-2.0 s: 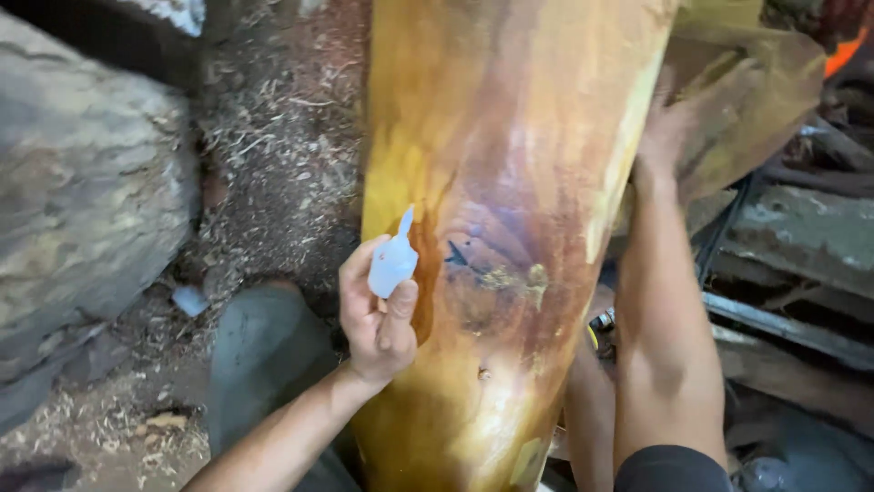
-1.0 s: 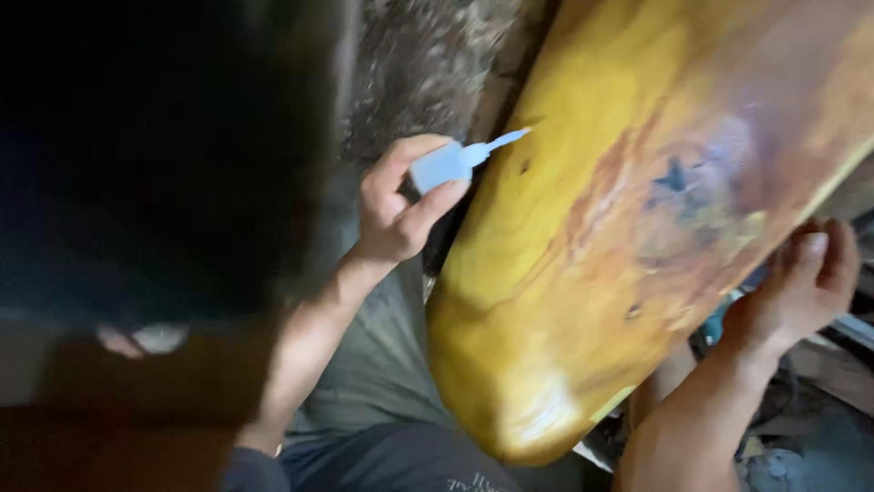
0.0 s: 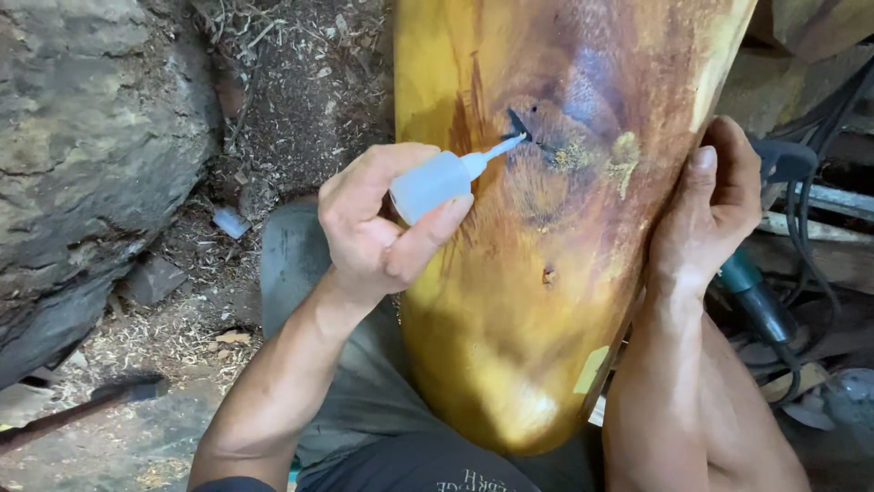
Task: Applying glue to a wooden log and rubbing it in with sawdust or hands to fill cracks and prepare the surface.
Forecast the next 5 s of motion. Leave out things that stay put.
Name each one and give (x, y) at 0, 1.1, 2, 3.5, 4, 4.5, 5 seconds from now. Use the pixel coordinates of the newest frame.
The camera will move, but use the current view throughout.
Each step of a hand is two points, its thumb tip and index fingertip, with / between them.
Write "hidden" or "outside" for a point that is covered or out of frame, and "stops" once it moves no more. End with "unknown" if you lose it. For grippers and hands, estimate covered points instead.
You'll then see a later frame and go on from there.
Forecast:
small translucent plastic glue bottle: (436, 184) (432, 182) (458, 194) (322, 147) (331, 149) (325, 142) (333, 136)
left hand: (453, 192)/(434, 159) (446, 191)/(432, 166) (469, 198)/(452, 174) (337, 156)/(321, 149) (343, 163)/(325, 152) (338, 154)/(316, 136) (345, 147)/(322, 128)
right hand: (704, 151)/(718, 123) (696, 149)/(711, 123) (699, 148)/(714, 123) outside outside (583, 166)/(574, 154) (483, 237)/(543, 155)

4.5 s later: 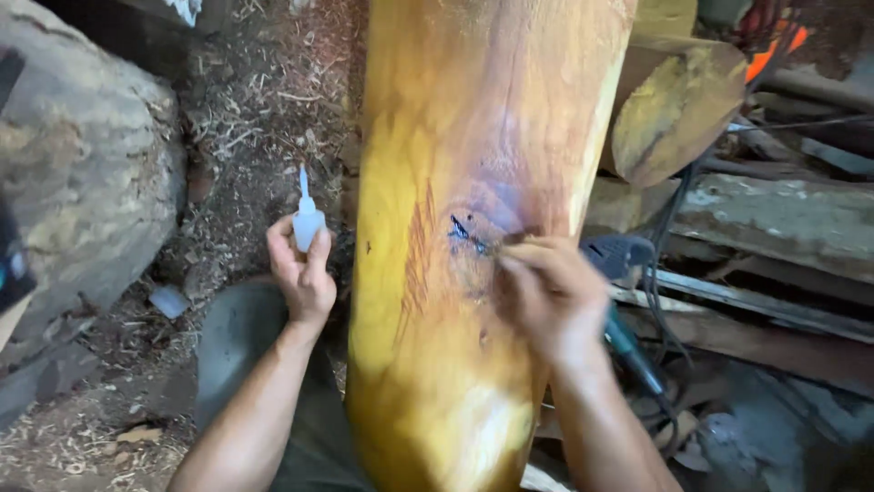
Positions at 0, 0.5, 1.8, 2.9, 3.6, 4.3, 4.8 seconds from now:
small translucent plastic glue bottle: (307, 224) (315, 220) (390, 266) (440, 284) (383, 269) (360, 323) (399, 283)
left hand: (319, 234)/(299, 219) (326, 229)/(305, 212) (402, 289)/(384, 242) (456, 288)/(442, 258) (390, 280)/(377, 252) (347, 302)/(372, 310) (382, 308)/(380, 272)
right hand: (527, 251)/(521, 242) (455, 304)/(499, 242) (452, 307)/(478, 237) (558, 281)/(577, 247) (625, 227)/(631, 209) outside/(638, 8) outside

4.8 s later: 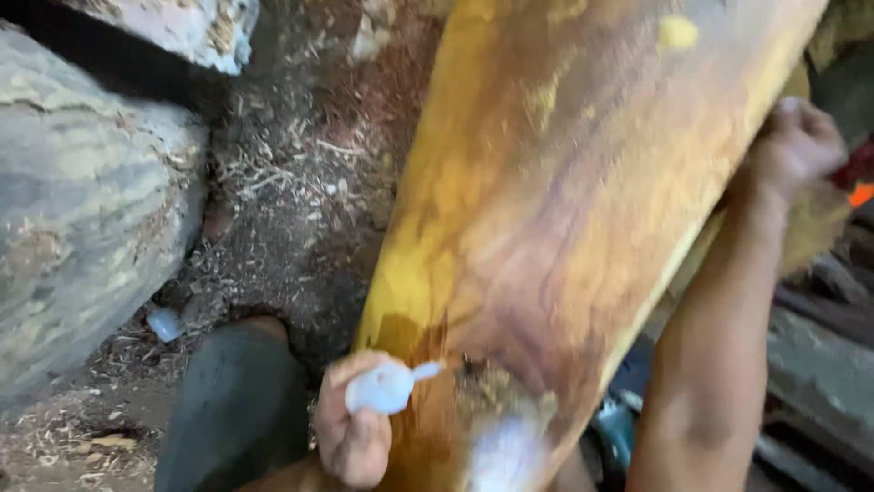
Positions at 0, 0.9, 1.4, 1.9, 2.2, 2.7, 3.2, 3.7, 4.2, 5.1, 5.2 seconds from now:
small translucent plastic glue bottle: (382, 388) (365, 363) (367, 364) (338, 381) (372, 442) (457, 455) (439, 444) (433, 441) (433, 419) (450, 458) (443, 453)
left hand: (356, 421)/(367, 365) (346, 385)/(366, 338) (344, 388)/(367, 339) (327, 406)/(335, 355) (382, 456)/(370, 408) (485, 455)/(473, 436) (468, 443)/(453, 425) (459, 442)/(444, 416) (458, 419)/(443, 393) (465, 459)/(451, 430) (460, 458)/(443, 427)
right hand: (769, 107)/(765, 117) (424, 434)/(460, 364) (413, 450)/(448, 356) (433, 466)/(468, 370) (627, 423)/(627, 398) (651, 388)/(626, 401) (636, 378)/(621, 391) (635, 380)/(609, 379) (621, 378)/(611, 365) (617, 373)/(607, 361) (616, 372)/(607, 360)

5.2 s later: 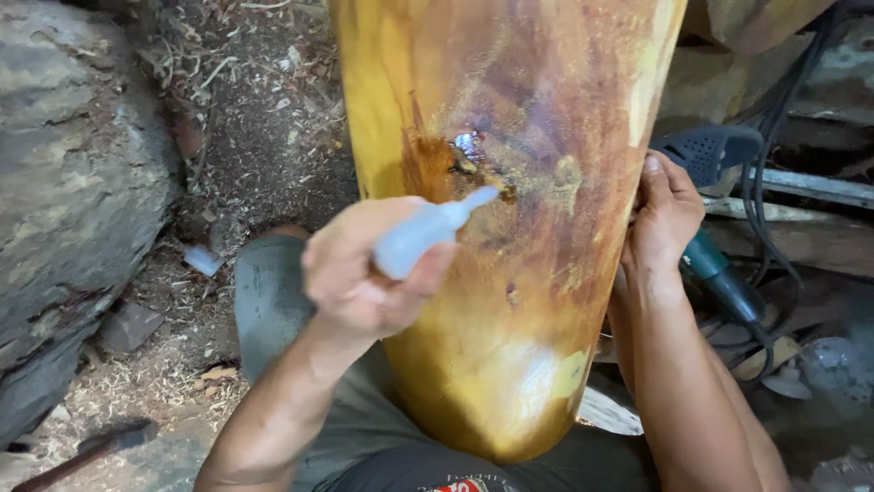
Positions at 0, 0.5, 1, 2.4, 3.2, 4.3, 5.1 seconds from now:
small translucent plastic glue bottle: (418, 238) (322, 201) (254, 172) (303, 139) (283, 128) (301, 125) (293, 153)
left hand: (442, 242)/(405, 207) (330, 211)/(290, 176) (281, 178)/(246, 173) (323, 151)/(292, 134) (305, 133)/(270, 117) (323, 131)/(286, 111) (323, 167)/(270, 124)
right hand: (653, 160)/(638, 152) (695, 139)/(686, 131) outside outside (484, 146)/(440, 89) (448, 266)/(430, 135) (422, 246)/(407, 127)

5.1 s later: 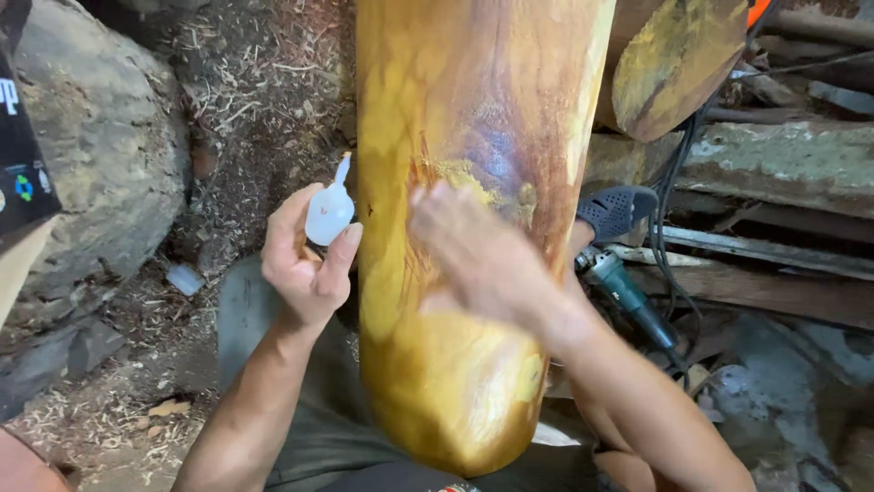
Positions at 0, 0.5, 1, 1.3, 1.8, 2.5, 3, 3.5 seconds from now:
small translucent plastic glue bottle: (329, 213) (432, 252) (468, 235) (439, 217) (421, 208) (450, 225) (491, 225) (495, 210)
left hand: (351, 226)/(314, 190) (449, 258)/(436, 228) (478, 239)/(468, 209) (458, 222)/(441, 195) (439, 211)/(419, 184) (468, 235)/(449, 203) (498, 233)/(489, 198) (507, 222)/(497, 187)
right hand: (429, 294)/(424, 198) (583, 274)/(593, 253) (548, 323)/(582, 297) (546, 321)/(581, 294) (546, 322)/(581, 296) (545, 319)/(580, 293) stops

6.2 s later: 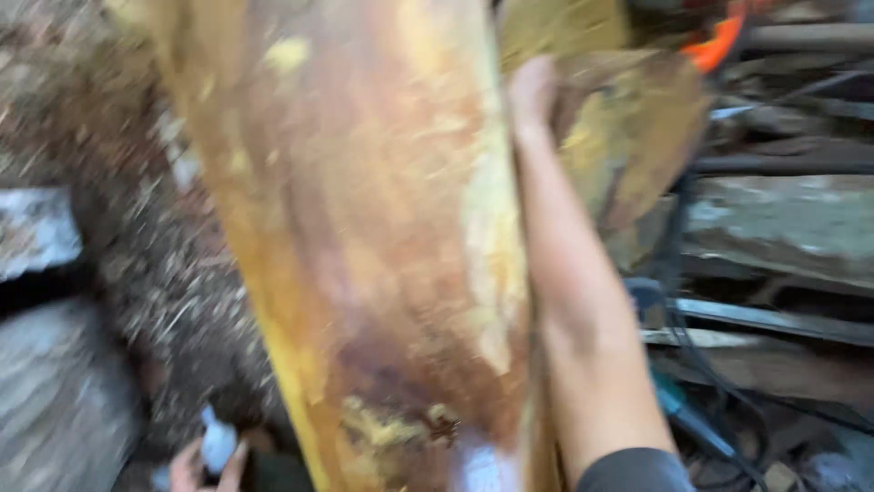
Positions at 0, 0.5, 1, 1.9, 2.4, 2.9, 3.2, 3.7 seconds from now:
small translucent plastic glue bottle: (218, 444) (206, 463) (201, 469) (206, 455) (211, 444) (214, 456) stops
left hand: (242, 456)/(211, 450) (228, 468)/(198, 457) (225, 469)/(190, 460) (230, 457)/(197, 447) stops
right hand: (514, 66)/(519, 76) (566, 266)/(559, 285) (456, 474)/(458, 472) outside/(422, 447) outside/(365, 483) outside/(362, 436) outside/(287, 476) outside/(210, 412)

